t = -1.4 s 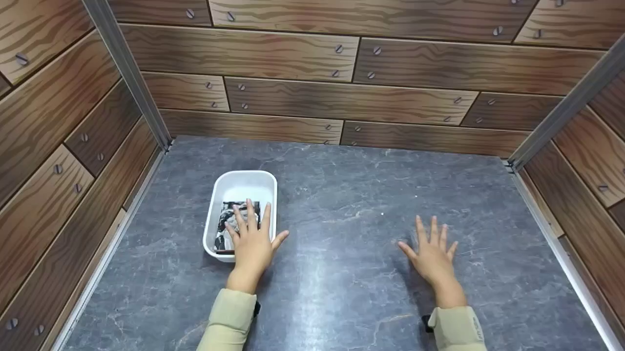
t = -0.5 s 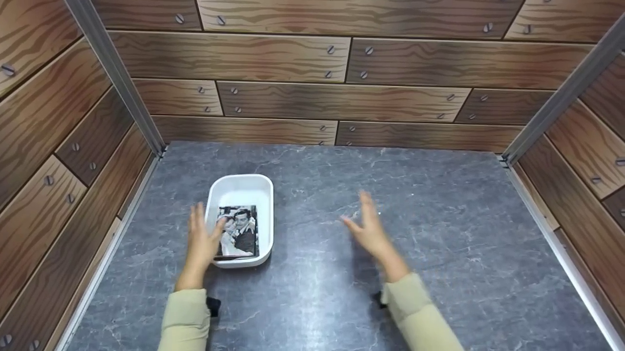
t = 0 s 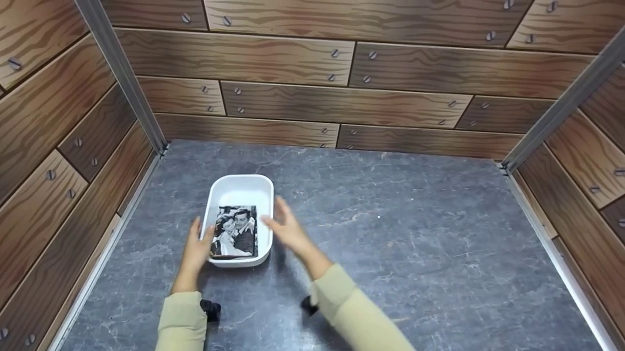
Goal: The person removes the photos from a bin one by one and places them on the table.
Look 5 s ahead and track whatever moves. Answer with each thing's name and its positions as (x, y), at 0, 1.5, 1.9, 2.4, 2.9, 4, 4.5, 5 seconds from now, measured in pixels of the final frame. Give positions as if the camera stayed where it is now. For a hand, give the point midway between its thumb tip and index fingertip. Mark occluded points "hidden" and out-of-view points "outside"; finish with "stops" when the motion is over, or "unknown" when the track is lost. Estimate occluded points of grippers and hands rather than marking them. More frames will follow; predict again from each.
black-and-white photo of a couple: (234, 231) (234, 230) (233, 229) (228, 219) (305, 179) (323, 199) stops
right hand: (282, 210) (253, 225) (257, 223) (257, 221) (332, 191) (347, 205) (326, 181) (260, 208)

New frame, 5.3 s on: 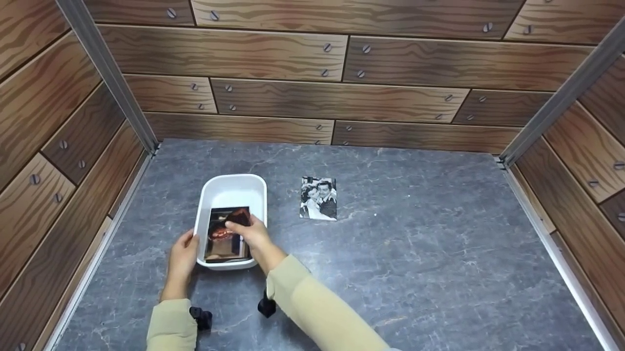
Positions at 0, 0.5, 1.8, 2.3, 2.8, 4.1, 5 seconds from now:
brown and orange color photo: (228, 233) (228, 233) (227, 230) (222, 223) (257, 180) (359, 197) (358, 199)
right hand: (244, 223) (248, 227) (254, 226) (248, 227) (285, 191) (382, 207) (380, 201)

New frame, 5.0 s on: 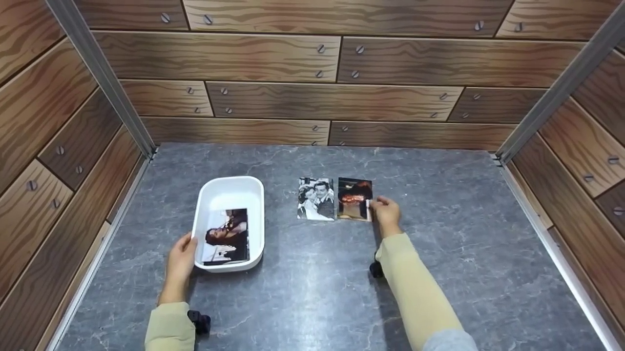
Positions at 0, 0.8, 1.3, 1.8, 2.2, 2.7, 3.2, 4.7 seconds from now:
right hand: (378, 201) (258, 210) (245, 228) stops

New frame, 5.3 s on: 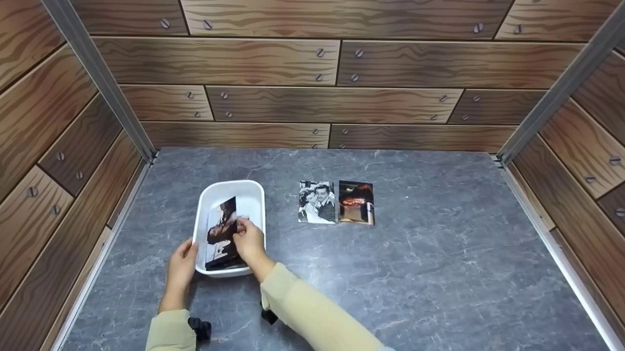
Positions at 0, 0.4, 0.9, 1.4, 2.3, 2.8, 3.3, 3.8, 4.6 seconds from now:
color photo of a long-haired woman: (222, 229) (221, 230) (239, 201) (359, 183) (398, 201) stops
dark photo with golden figures: (230, 261) (230, 261) (230, 261) (230, 261) (230, 261) (230, 261) (230, 261) (230, 261) (236, 231)
right hand: (248, 230) (246, 231) (269, 206) (381, 193) (419, 212) (422, 209) (380, 178) (297, 188) (251, 225)

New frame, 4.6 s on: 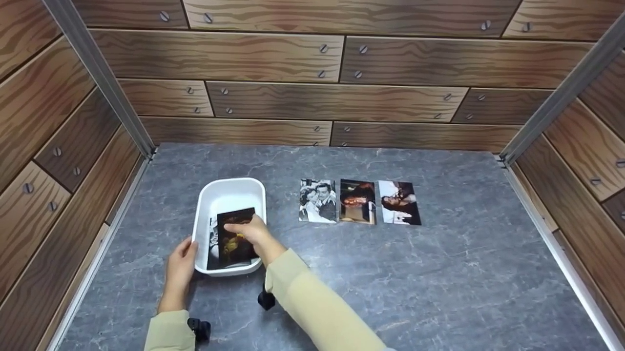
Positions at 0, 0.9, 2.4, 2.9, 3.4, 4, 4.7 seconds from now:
dark photo with golden figures: (237, 237) (227, 240) (224, 235) (223, 233) (225, 232) (236, 203) (413, 190)
right hand: (251, 224) (249, 228) (249, 225) (251, 225) (250, 225) (270, 205) (432, 193)

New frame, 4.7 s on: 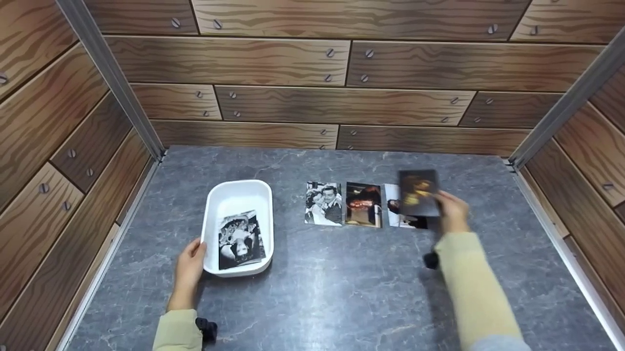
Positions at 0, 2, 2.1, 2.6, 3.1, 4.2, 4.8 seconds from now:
dark photo with golden figures: (419, 193) hidden (449, 215) stops

